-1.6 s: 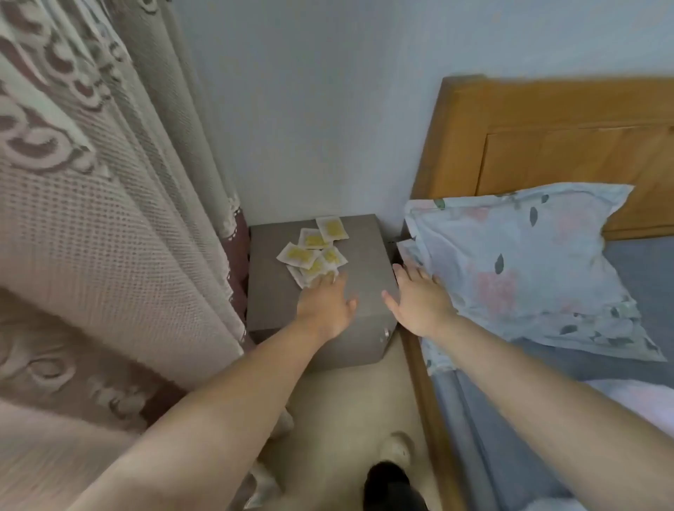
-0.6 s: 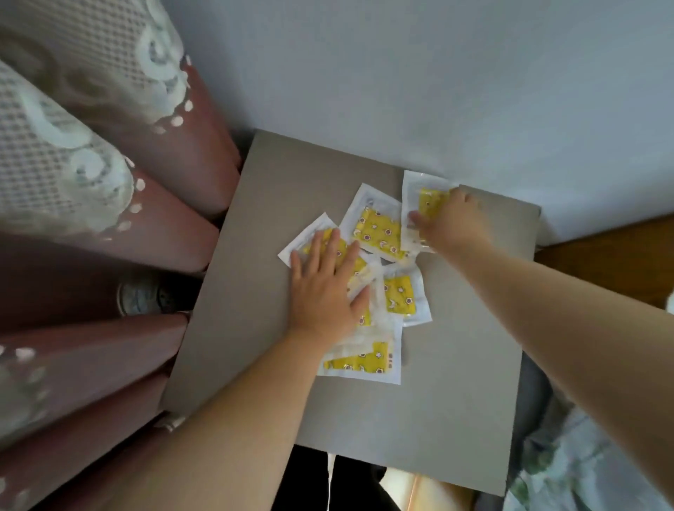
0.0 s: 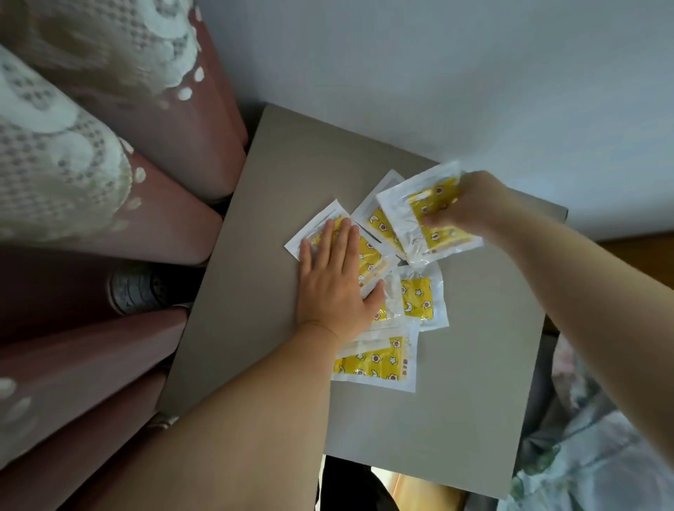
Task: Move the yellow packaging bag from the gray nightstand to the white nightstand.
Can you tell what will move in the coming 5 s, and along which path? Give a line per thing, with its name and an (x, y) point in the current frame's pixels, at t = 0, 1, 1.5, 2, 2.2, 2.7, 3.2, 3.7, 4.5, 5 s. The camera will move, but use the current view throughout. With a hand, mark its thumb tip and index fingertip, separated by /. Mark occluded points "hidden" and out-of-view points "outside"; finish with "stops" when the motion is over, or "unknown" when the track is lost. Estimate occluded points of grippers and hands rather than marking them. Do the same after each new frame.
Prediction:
stack of yellow packaging bags: (430, 213) (467, 286) (474, 282) (473, 282) (473, 282) (474, 283) (481, 282) (538, 308) outside outside
stack of yellow packaging bags: (342, 248) (342, 242) (364, 273) (375, 281) (370, 287) (371, 301) (392, 284) (416, 285) outside outside
left hand: (378, 278)/(349, 230) (382, 267)/(354, 221) (355, 297)/(386, 237) (367, 292)/(409, 251) (357, 294)/(415, 257) (368, 290)/(416, 281) (379, 277)/(386, 261) (419, 282)/(407, 259) outside outside
right hand: (423, 221)/(438, 211) (450, 282)/(463, 284) (458, 273)/(473, 279) (456, 274)/(464, 273) (456, 274)/(465, 272) (456, 274)/(465, 274) (461, 275)/(466, 272) (524, 297)/(513, 290) outside outside

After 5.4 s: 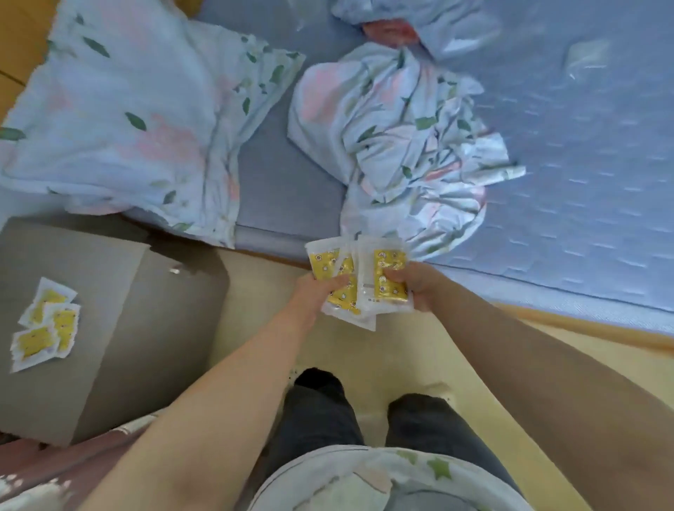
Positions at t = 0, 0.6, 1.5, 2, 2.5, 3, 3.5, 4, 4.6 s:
stack of yellow packaging bags: (386, 274) outside outside outside outside outside outside outside outside
stack of yellow packaging bags: (337, 278) outside outside outside outside outside outside outside outside
left hand: (352, 280)/(348, 272) outside outside outside outside outside outside outside outside
right hand: (378, 276)/(379, 274) outside outside outside outside outside outside outside outside

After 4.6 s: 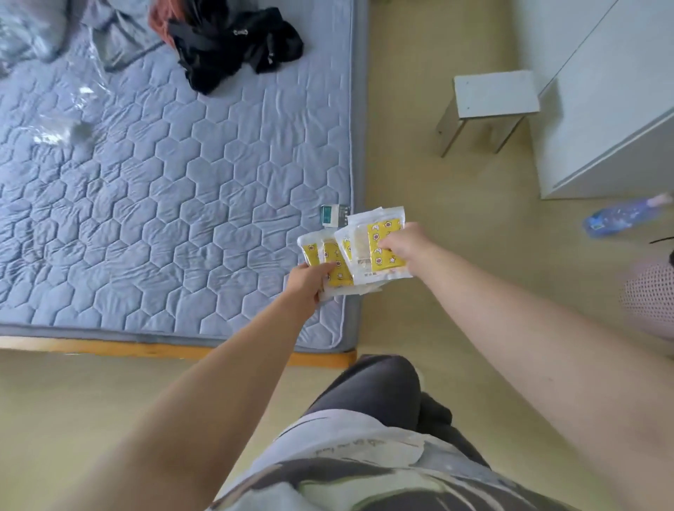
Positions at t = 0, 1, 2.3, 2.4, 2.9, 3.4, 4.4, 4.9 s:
stack of yellow packaging bags: (380, 244) outside outside outside outside outside outside hidden
stack of yellow packaging bags: (331, 262) outside outside outside outside outside outside hidden
left hand: (336, 268)/(331, 268) outside outside outside outside outside outside outside
right hand: (379, 245)/(383, 236) outside outside outside outside outside outside outside

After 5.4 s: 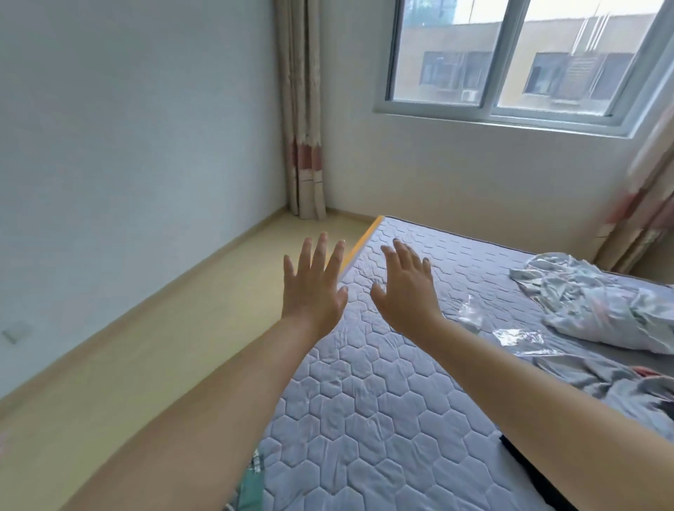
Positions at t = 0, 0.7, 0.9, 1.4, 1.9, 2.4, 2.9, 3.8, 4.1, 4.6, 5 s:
left hand: (344, 281)/(338, 236) (127, 212)/(123, 179) (123, 192)/(119, 162) (177, 114)/(174, 90) (241, 100)/(242, 81) (319, 106)/(322, 92) (376, 112)/(382, 101) (492, 138)/(503, 132) (534, 148)/(546, 143) (625, 165)/(640, 162) outside
right hand: (374, 280)/(385, 242) (151, 212)/(165, 185) (150, 197)/(159, 173) (196, 120)/(203, 101) (249, 97)/(256, 85) (326, 106)/(337, 103) (382, 110)/(392, 110) (498, 133)/(510, 129) (540, 145)/(553, 142) (628, 161)/(644, 161) outside

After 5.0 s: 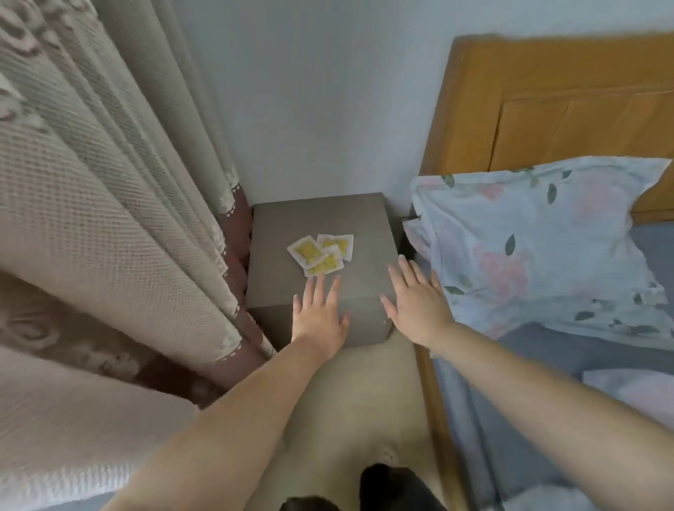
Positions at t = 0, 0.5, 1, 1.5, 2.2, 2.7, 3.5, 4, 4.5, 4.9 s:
single yellow packaging bag: (306, 251) (306, 251) (314, 253) (321, 256) (408, 330) outside hidden hidden hidden hidden
pair of yellow packaging bags: (331, 254) (331, 254) (329, 261) (349, 256) (452, 348) outside hidden hidden hidden hidden
left hand: (346, 306)/(334, 271) (313, 256)/(307, 240) (320, 260)/(313, 241) (322, 246)/(314, 251) (399, 328)/(406, 320) outside unknown
right hand: (383, 292)/(392, 260) (337, 254)/(344, 236) (327, 258)/(334, 244) (345, 255)/(347, 248) (456, 348)/(458, 347) outside unknown

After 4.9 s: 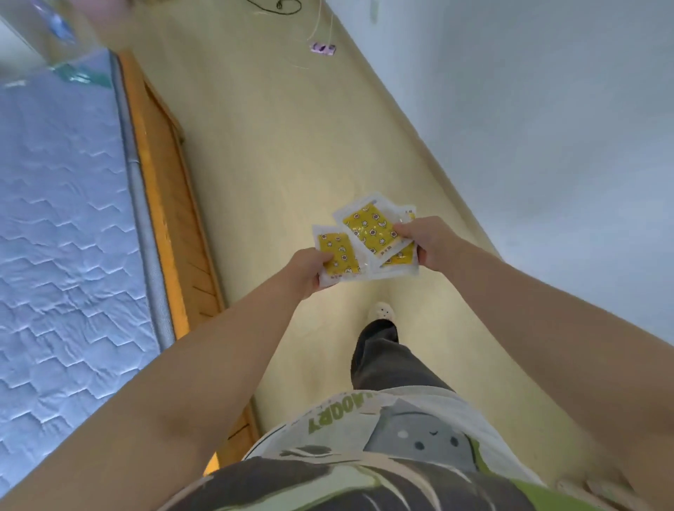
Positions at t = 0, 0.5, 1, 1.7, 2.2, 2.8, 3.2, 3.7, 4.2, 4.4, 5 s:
single yellow packaging bag: (339, 254) (276, 140) (199, 73) (70, 33) outside outside outside outside outside outside outside
pair of yellow packaging bags: (381, 234) (306, 121) (217, 45) (55, 1) outside outside outside outside outside outside outside
left hand: (331, 258)/(335, 254) (271, 140)/(272, 142) (195, 76)/(196, 76) (71, 34)/(69, 38) outside outside outside outside outside outside outside
right hand: (390, 231)/(389, 232) (308, 111)/(313, 118) (216, 35)/(224, 42) outside outside outside outside outside outside outside outside

